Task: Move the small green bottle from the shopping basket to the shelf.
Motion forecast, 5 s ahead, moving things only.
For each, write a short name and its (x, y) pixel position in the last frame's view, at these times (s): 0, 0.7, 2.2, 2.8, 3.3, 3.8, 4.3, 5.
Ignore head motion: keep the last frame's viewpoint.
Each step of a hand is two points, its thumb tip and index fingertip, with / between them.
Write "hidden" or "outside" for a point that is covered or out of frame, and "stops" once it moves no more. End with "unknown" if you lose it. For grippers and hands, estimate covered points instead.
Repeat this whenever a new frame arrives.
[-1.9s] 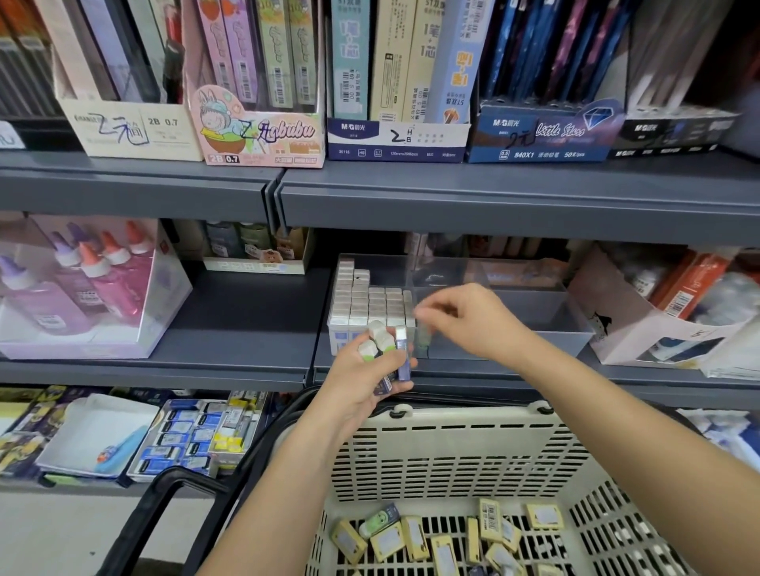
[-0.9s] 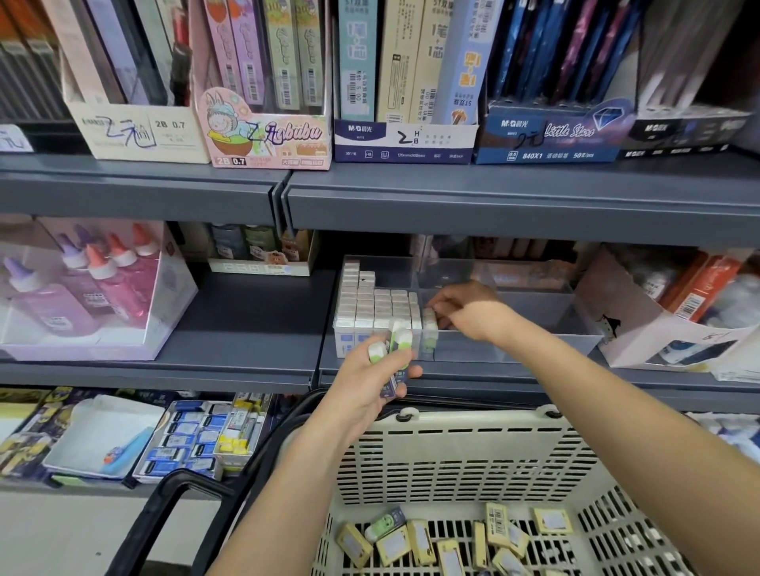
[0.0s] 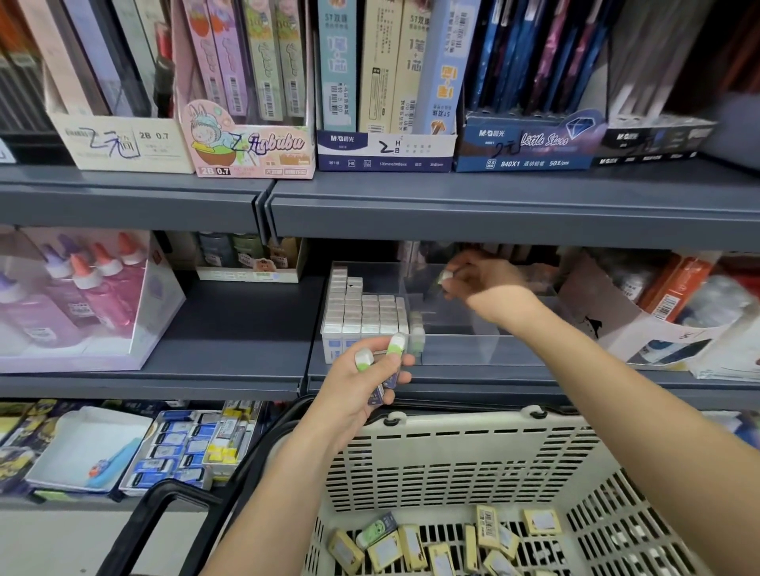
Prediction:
small green bottle 3: (442, 283) (416, 317) hidden hidden hidden hidden hidden hidden
small green bottle 4: (394, 354) (395, 356) (414, 309) hidden hidden hidden hidden hidden
small green bottle 5: (366, 363) (366, 364) (398, 353) (440, 310) (430, 343) stops
left hand: (398, 354)/(398, 341) (398, 355)/(400, 341) (400, 360)/(400, 343) (337, 336)/(325, 316) (347, 350)/(324, 321) (399, 419)/(393, 391) (359, 543)/(361, 519) (364, 533)/(373, 512)
right hand: (441, 282)/(445, 277) (428, 295)/(418, 300) (427, 294)/(420, 298) (442, 295)/(441, 295) (446, 319)/(430, 326) (478, 361)/(469, 363) (440, 552)/(435, 546) outside/(459, 570)

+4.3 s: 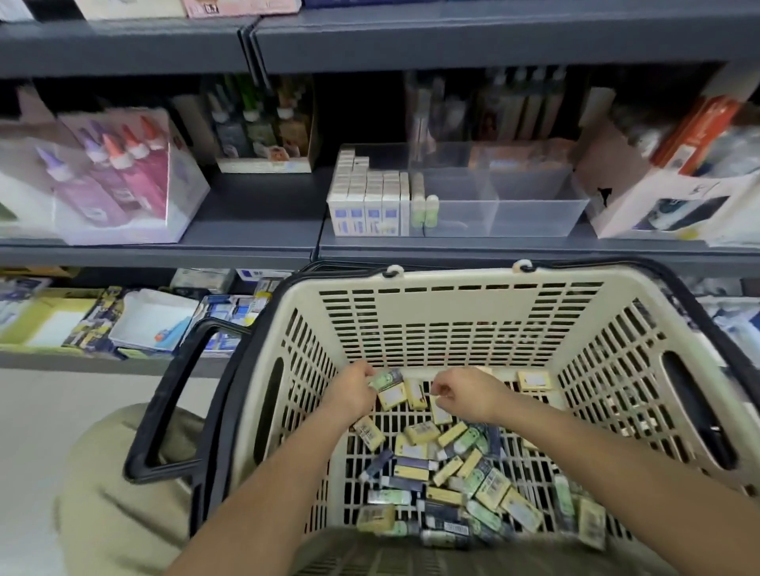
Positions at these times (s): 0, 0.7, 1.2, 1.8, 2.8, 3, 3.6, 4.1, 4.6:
small green bottle 6: (386, 380) (389, 380) (388, 381) (423, 378) (447, 369) (449, 371) (443, 368) (437, 355) (402, 275)
small green bottle 7: hidden hidden hidden (448, 374) (460, 347) (453, 347) (458, 363) (466, 328) (474, 197)
small green bottle 9: hidden hidden hidden hidden hidden hidden (446, 386) (443, 373) (383, 243)
left hand: (369, 387)/(372, 372) (375, 385)/(384, 372) (372, 391)/(382, 383) (417, 384)/(414, 383) (466, 337)/(477, 342) (472, 340)/(471, 345) (459, 346)/(459, 350) (459, 332)/(463, 330) (407, 243)/(411, 228)
right hand: (437, 393)/(434, 392) (480, 433)/(454, 412) (489, 453)/(458, 413) (449, 403)/(429, 345) (453, 375)/(448, 305) (448, 377)/(446, 314) (453, 352)/(451, 329) (463, 334)/(452, 312) (497, 164)/(477, 174)

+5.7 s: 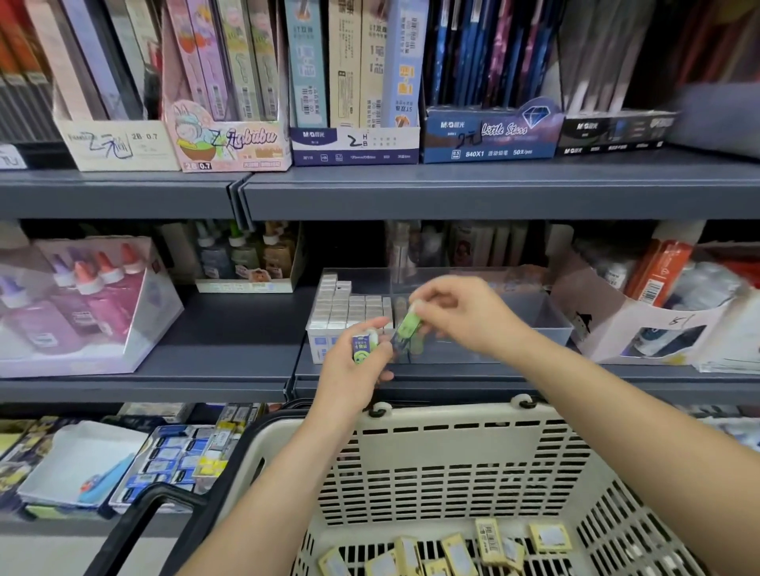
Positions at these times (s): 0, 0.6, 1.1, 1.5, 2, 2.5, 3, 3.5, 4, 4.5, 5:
small green bottle 8: hidden (373, 336) (382, 338) (397, 316) (415, 315) hidden hidden hidden hidden hidden hidden
small green bottle 9: (361, 348) (357, 347) (360, 348) (356, 345) (366, 338) (387, 339) (377, 334) (425, 278) (413, 295) (412, 308) hidden
left hand: (389, 342)/(391, 318) (380, 340)/(378, 338) (384, 340)/(386, 337) (375, 332)/(380, 328) (372, 344)/(377, 336) (386, 342)/(382, 329) (378, 332)/(359, 311) (339, 329)/(333, 316) (346, 333)/(343, 323) (359, 339)/(360, 330) (434, 573)/(427, 555)
right hand: (412, 307)/(409, 308) (416, 305)/(408, 308) (384, 327)/(379, 324) (418, 295)/(410, 292) (423, 302)/(415, 305) (390, 314)/(384, 321) (376, 343)/(360, 313) (425, 267)/(423, 264) (418, 286)/(412, 284) (436, 296)/(428, 287) (484, 570)/(483, 543)

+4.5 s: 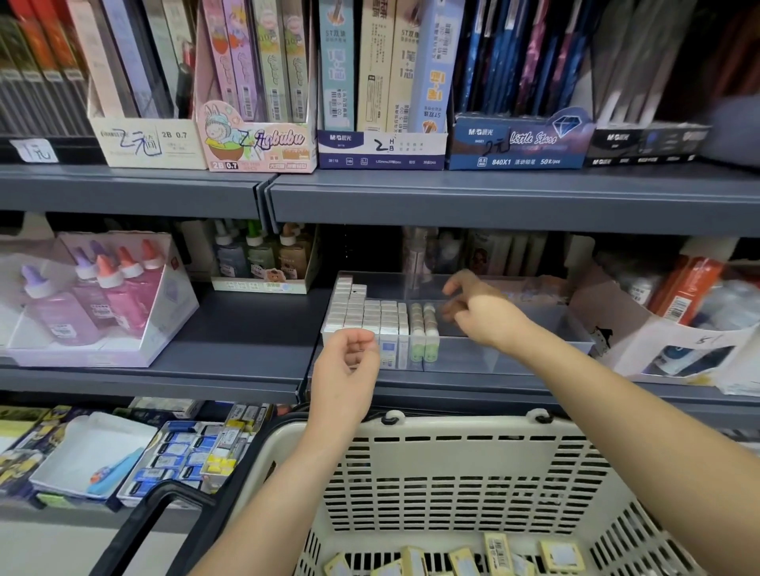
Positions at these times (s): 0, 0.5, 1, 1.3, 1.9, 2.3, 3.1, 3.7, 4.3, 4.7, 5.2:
bunch of small green bottles: hidden hidden outside outside outside outside (373, 555) (379, 561) outside outside outside
left hand: (375, 345)/(377, 336) outside/(437, 570) outside outside outside (391, 533)/(396, 557) (406, 542)/(389, 531) (413, 559)/(399, 553) outside outside outside
right hand: (454, 304)/(446, 295) outside/(496, 560) outside outside outside outside outside outside outside outside outside

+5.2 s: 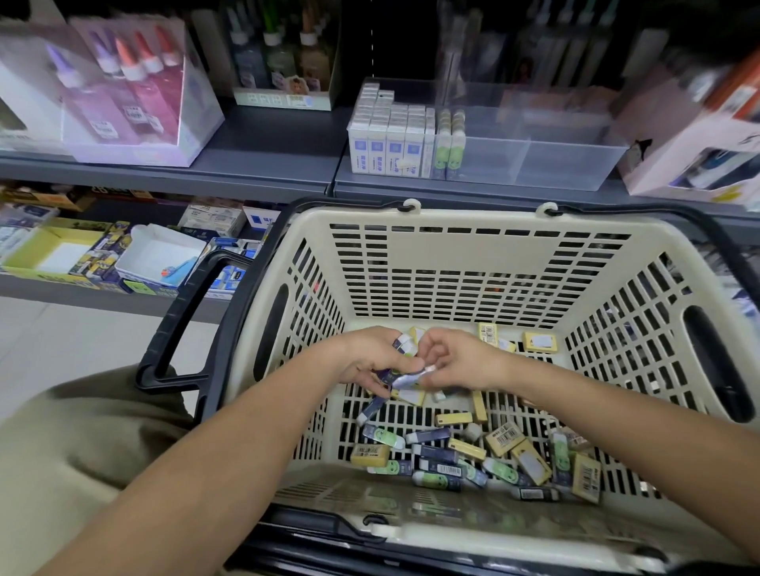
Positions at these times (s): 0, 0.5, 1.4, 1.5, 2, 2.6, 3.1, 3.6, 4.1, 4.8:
small green bottle 10: hidden hidden hidden hidden hidden (441, 359) (478, 268) (519, 168) (473, 151) (472, 154)
small green bottle 11: hidden hidden hidden hidden hidden (426, 349) (479, 278) (453, 192) (420, 156) (431, 158)
bunch of small green bottles: (400, 355) (388, 327) (385, 313) (378, 305) (392, 305) (399, 321) (441, 274) (422, 182) (391, 143) (402, 145)
left hand: (425, 364)/(420, 360) (410, 337)/(405, 327) (404, 312)/(395, 302) (397, 302)/(387, 293) (412, 304)/(401, 293) (421, 321)/(416, 308) (479, 269)/(469, 260) (450, 188)/(445, 170) (416, 154)/(413, 138) (427, 154)/(425, 138)
right hand: (416, 383)/(421, 362) (431, 424)/(429, 412) (395, 353)/(397, 343) (383, 401)/(382, 382) (388, 438)/(380, 398) (440, 368)/(423, 344) (480, 300)/(462, 281) (529, 158)/(528, 144) (470, 129)/(465, 131) (433, 124)/(431, 131)

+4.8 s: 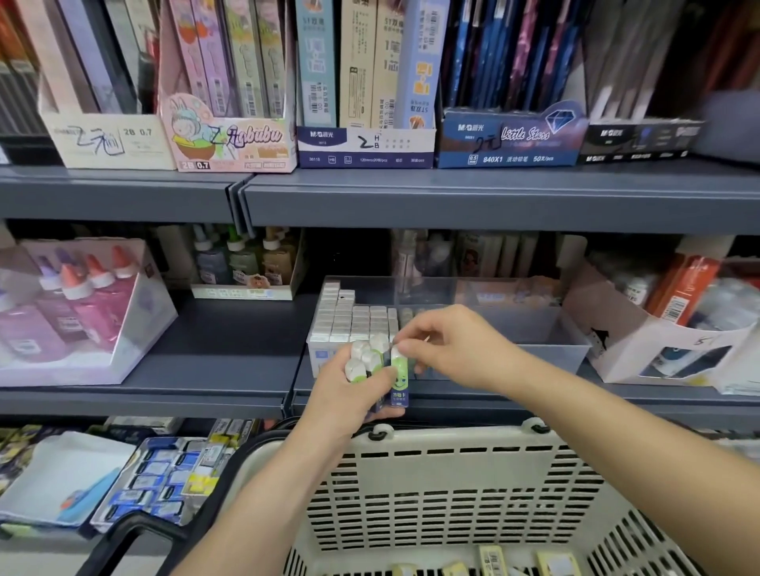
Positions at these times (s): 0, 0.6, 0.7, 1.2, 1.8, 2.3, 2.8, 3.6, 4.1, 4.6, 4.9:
small green bottle 11: (399, 375) (438, 332) (439, 333) hidden hidden hidden hidden hidden hidden hidden hidden
bunch of small green bottles: (367, 360) (364, 358) (365, 358) (368, 362) (361, 360) (370, 360) (372, 366) (367, 364) (367, 364) (353, 372) (349, 366)
small green bottle 12: hidden hidden hidden (392, 357) (438, 324) hidden hidden hidden hidden hidden hidden
small green bottle 13: hidden hidden hidden hidden (372, 354) (387, 353) (404, 354) (437, 326) hidden hidden hidden
small green bottle 14: hidden hidden hidden hidden hidden (373, 354) (381, 357) (378, 353) (380, 353) (436, 291) (440, 298)
left hand: (394, 368)/(390, 352) (389, 362)/(385, 353) (385, 364)/(384, 354) (394, 359)/(391, 351) (384, 361)/(380, 356) (386, 366)/(393, 357) (392, 362)/(402, 351) (388, 358)/(387, 339) (388, 361)/(396, 373) (380, 350)/(394, 343) (379, 346)/(379, 350)
right hand: (397, 343)/(397, 350) (437, 323)/(432, 328) (440, 325)/(434, 331) (395, 348)/(392, 347) (446, 313)/(438, 317) (418, 312)/(401, 312) (411, 342)/(406, 337) (452, 316)/(444, 320) (444, 309)/(436, 313) (441, 284)/(438, 282) (444, 291)/(439, 291)

